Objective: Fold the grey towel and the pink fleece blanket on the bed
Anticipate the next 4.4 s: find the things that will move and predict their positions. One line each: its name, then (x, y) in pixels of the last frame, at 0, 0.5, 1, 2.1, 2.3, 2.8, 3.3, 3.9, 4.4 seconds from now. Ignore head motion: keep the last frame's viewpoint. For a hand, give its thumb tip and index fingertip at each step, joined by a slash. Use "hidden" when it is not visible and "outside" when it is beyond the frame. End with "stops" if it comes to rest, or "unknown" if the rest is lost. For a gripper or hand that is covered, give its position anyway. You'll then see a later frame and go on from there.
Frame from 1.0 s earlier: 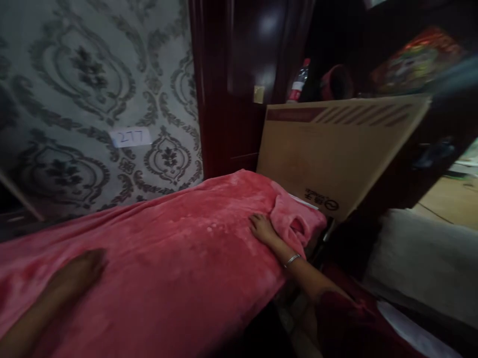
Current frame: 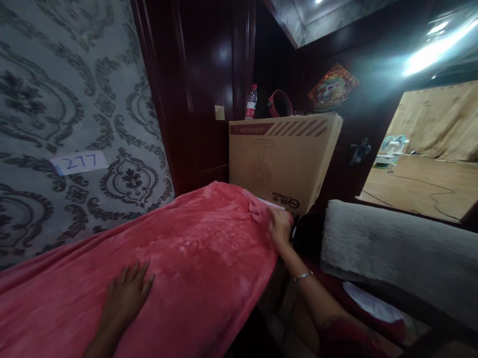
pink fleece blanket: (161, 273) (161, 276) hidden (182, 242) (183, 237) (185, 241) (187, 240) (175, 284) (165, 306)
left hand: (146, 278)/(145, 265) (145, 278)/(145, 265) (146, 279)/(146, 265) (169, 259)/(168, 252) (187, 253)/(185, 242) (186, 261)/(186, 246) (189, 261)/(188, 245) (197, 257)/(194, 243) (104, 307)/(111, 302)
right hand: (268, 223)/(263, 211) (220, 270)/(208, 270) unknown

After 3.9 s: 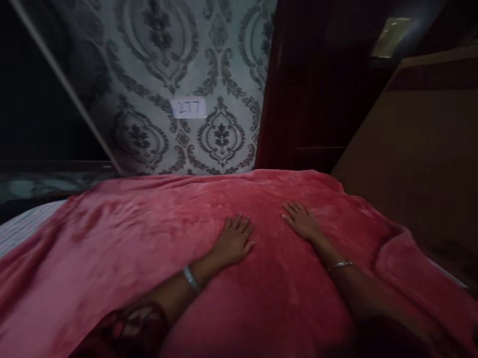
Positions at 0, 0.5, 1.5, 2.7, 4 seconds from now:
pink fleece blanket: (224, 254) (211, 266) (197, 267) (191, 257) (186, 268)
left hand: (254, 243)/(255, 226) (175, 233)/(180, 231) (139, 234)/(139, 235) (129, 228)/(138, 225) (68, 234)/(77, 230)
right hand: (283, 217)/(281, 207) (241, 224)/(237, 216) (229, 225)/(226, 226) (224, 231)/(229, 231) (222, 231)/(229, 234)

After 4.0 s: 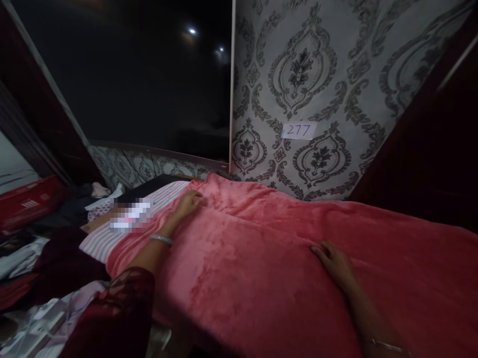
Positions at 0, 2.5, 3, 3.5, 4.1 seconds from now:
pink fleece blanket: (276, 264) (264, 246) (264, 244) (271, 251) (280, 272)
right hand: (312, 246)/(315, 253) (430, 279)/(418, 274) (423, 275)/(414, 272) (437, 272)/(419, 266) outside

